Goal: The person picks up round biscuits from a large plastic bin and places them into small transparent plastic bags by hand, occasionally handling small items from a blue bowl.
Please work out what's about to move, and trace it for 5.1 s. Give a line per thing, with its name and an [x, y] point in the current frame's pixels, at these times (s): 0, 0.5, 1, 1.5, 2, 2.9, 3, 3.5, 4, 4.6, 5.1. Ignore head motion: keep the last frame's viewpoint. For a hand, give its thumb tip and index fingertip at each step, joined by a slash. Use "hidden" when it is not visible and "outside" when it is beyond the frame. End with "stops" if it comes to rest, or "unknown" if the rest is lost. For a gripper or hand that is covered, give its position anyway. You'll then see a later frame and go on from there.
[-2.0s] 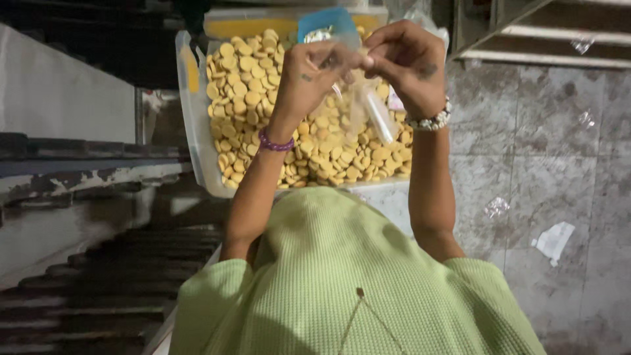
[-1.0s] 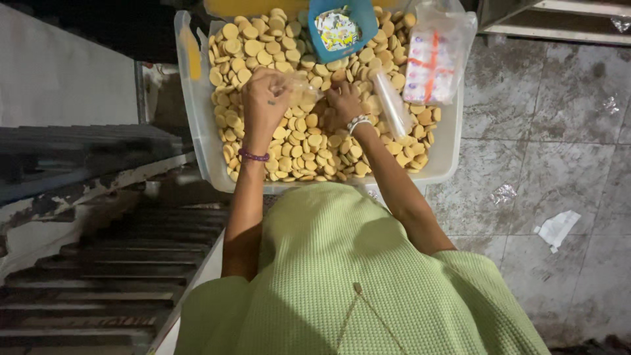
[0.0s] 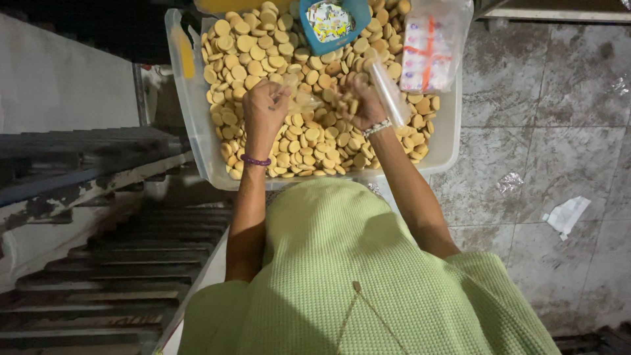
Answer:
small clear plastic bag: [301, 97] [298, 104] [307, 102] [308, 98] [304, 100] [312, 101] [313, 101] [315, 104] [316, 104] [319, 110] [315, 118]
handful of round biscuits: [349, 103] [341, 105] [331, 109] [307, 98] [301, 100] hidden hidden hidden hidden hidden hidden
handful of round biscuits: hidden hidden hidden hidden hidden [356, 116] [357, 115] [345, 109] [345, 95] hidden hidden
left hand: [287, 92]/[282, 91] [281, 100]/[281, 97] [300, 107]/[301, 90] [302, 106]/[307, 91] [296, 109]/[299, 91] [300, 107]/[300, 89] [301, 107]/[301, 89] [313, 111]/[311, 95] [313, 115]/[315, 98] [317, 114]/[319, 94] [305, 102]/[307, 98]
right hand: [356, 80]/[347, 81] [330, 80]/[327, 68] [334, 88]/[323, 89] [345, 91]/[337, 87] [324, 125]/[317, 113] [367, 101]/[348, 99] [367, 98]/[351, 97] [357, 88]/[339, 90] [340, 96]/[334, 92] [335, 117]/[326, 109] [337, 120]/[328, 114]

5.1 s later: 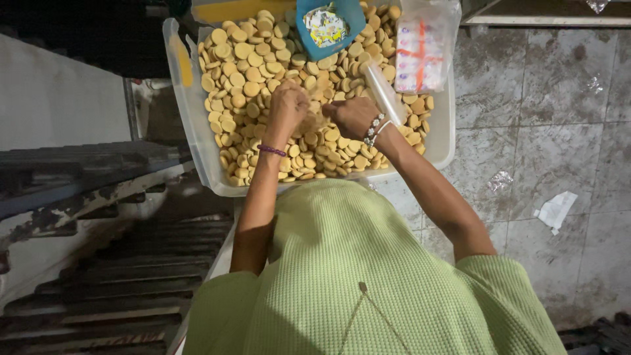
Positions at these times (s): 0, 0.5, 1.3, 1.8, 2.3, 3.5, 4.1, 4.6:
small clear plastic bag: [314, 116] [319, 95] [313, 82] [308, 83] [304, 86] [302, 118] outside hidden
left hand: [303, 101]/[305, 97] [314, 101]/[321, 85] [315, 90]/[316, 74] [306, 91]/[308, 77] [307, 81]/[312, 75] [304, 109]/[303, 113] outside outside
right hand: [336, 116]/[327, 111] [343, 105]/[329, 103] [314, 22]/[314, 22] [315, 20]/[313, 19] [325, 82]/[329, 79] [321, 123]/[312, 114] outside outside

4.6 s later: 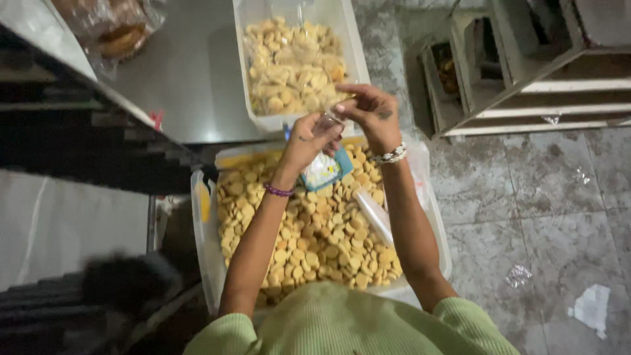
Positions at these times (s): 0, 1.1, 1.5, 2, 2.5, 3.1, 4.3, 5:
small clear plastic bag: [332, 120] [339, 235] [342, 212] [345, 216] [326, 239] [282, 229] [302, 221] [303, 219]
roll of clear plastic bags: [374, 215] hidden hidden [337, 179] [308, 207] [285, 192] [285, 206] [291, 207]
left hand: [338, 128]/[336, 128] [332, 190]/[338, 200] [333, 181]/[334, 189] [337, 196]/[340, 183] [324, 203]/[324, 215] [304, 194]/[306, 189] [290, 212]/[292, 207] [293, 212]/[294, 210]
right hand: [340, 108]/[340, 91] [355, 183]/[351, 191] [363, 199]/[363, 189] [343, 195]/[339, 193] [338, 220]/[340, 193] [350, 221]/[340, 220] [345, 213]/[339, 205] [369, 195]/[355, 196]

